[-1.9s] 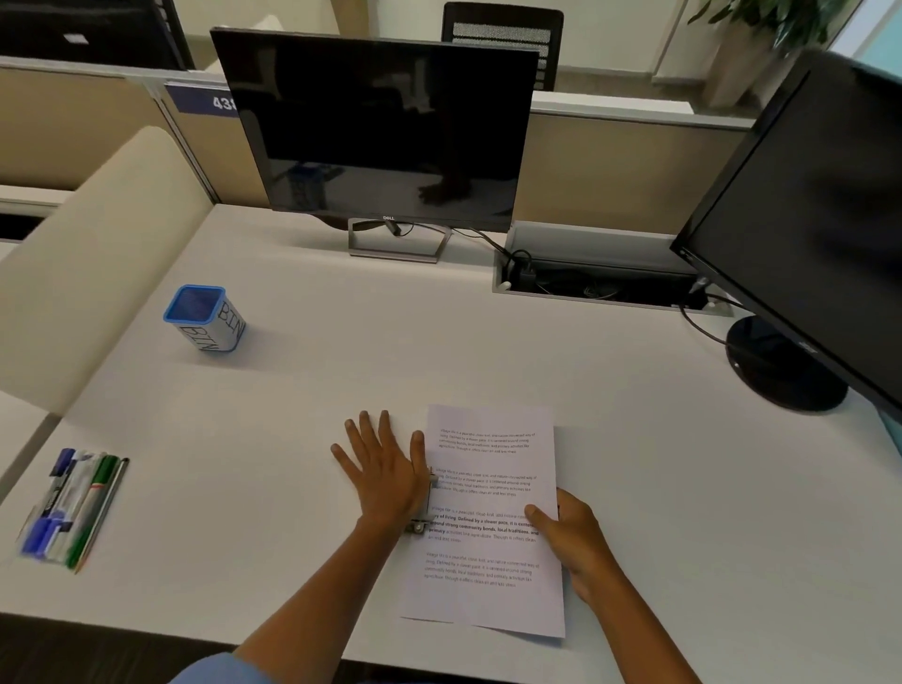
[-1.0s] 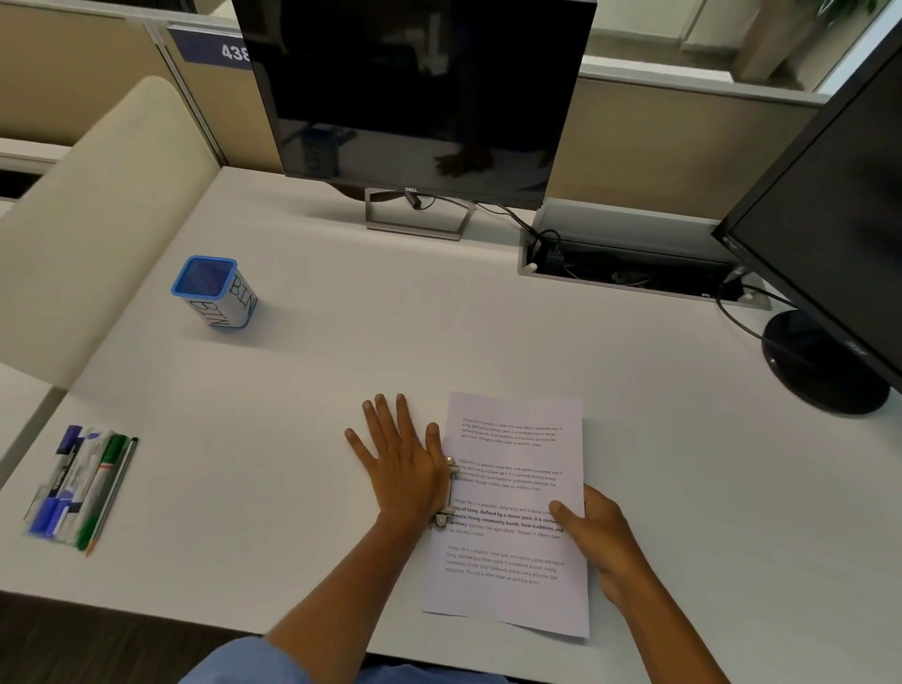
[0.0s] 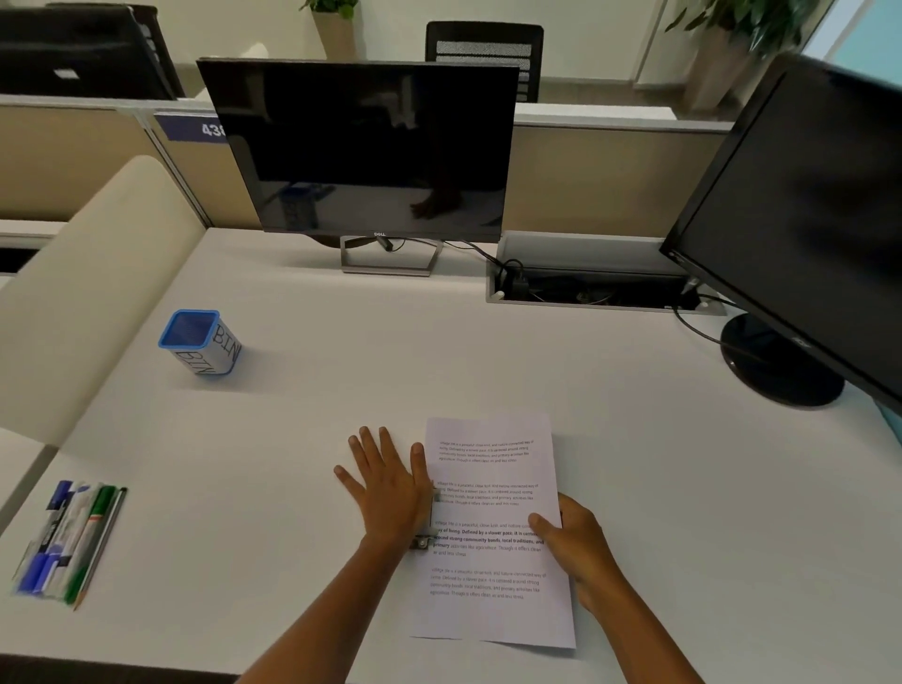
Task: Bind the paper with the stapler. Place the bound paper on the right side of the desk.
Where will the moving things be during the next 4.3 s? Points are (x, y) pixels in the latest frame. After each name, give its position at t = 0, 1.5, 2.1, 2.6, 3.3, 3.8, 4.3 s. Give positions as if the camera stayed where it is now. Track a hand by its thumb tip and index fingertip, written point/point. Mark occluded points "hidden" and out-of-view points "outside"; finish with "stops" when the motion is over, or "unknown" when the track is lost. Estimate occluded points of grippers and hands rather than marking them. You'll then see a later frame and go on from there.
printed white paper sheets: (492, 527) (675, 529) (808, 549) (833, 555) (840, 549) stops
left hand: (414, 449)/(380, 431) (617, 514)/(613, 491) (774, 549)/(758, 511) (811, 559)/(805, 540) (716, 514)/(674, 450) (534, 490)/(500, 437) (392, 507)/(382, 481)
right hand: (532, 513)/(530, 496) (736, 535)/(732, 521) (870, 542)/(884, 530) (898, 549)/outside (829, 511)/(861, 493) (645, 490)/(662, 450) (472, 534)/(481, 474)

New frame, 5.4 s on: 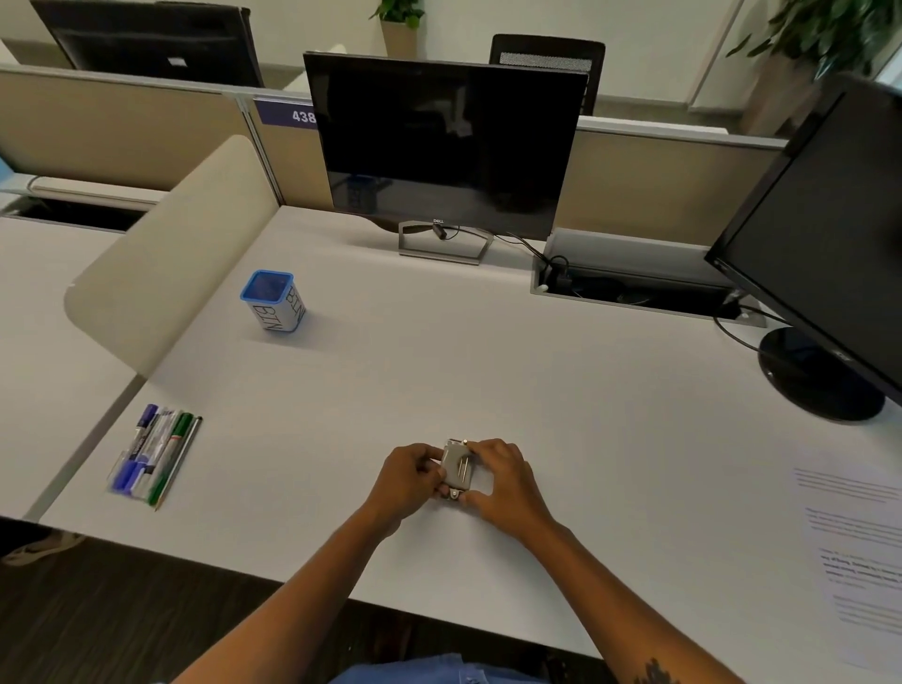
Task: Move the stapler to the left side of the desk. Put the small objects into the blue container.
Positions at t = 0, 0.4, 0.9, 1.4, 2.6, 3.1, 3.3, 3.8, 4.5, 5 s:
gray metal stapler (hole punch): (455, 467) (425, 453) (323, 441) (232, 448) hidden (199, 451) stops
left hand: (436, 474)/(447, 464) (403, 460)/(413, 449) (299, 448)/(310, 436) (209, 454)/(218, 441) (235, 409)/(234, 389) (402, 429)/(400, 393) (420, 435)/(419, 401) (422, 451)/(414, 413) stops
right hand: (458, 494)/(466, 445) (427, 480)/(436, 429) (318, 466)/(332, 418) (221, 466)/(239, 424) (282, 437)/(292, 412) (452, 436)/(455, 421) (484, 448)/(484, 435) (478, 463)/(471, 450) (475, 491)/(466, 484) (458, 498)/(461, 500)

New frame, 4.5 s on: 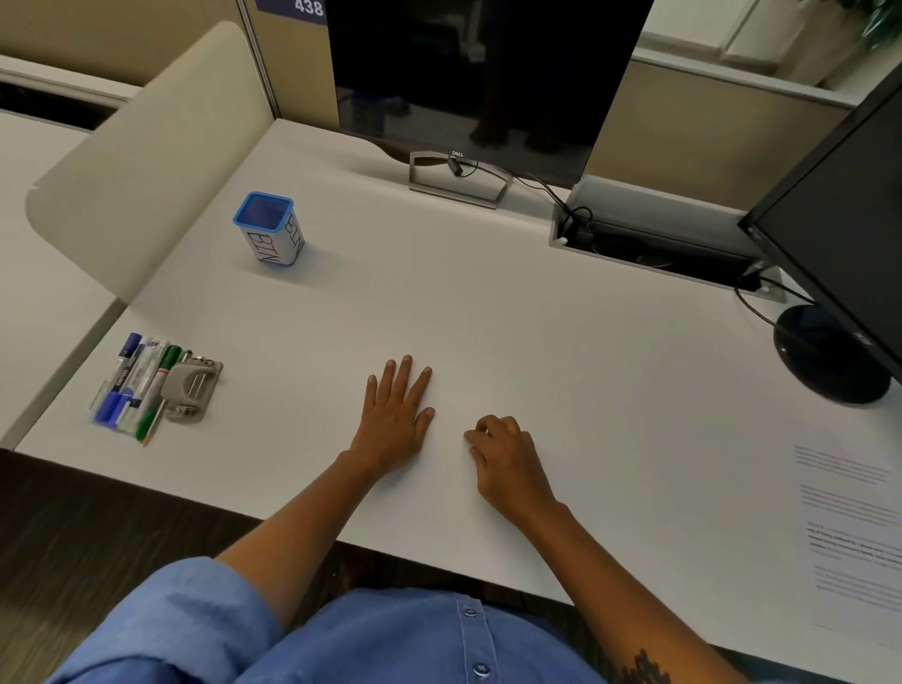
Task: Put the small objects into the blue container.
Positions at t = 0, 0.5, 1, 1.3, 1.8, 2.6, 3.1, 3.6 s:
right hand: (481, 448)/(472, 440) (465, 454)/(467, 456) (469, 456)/(465, 454) (468, 462)/(464, 447) (521, 424)/(507, 425) (335, 205)/(330, 204) (261, 181)/(263, 184) (265, 186)/(261, 181)

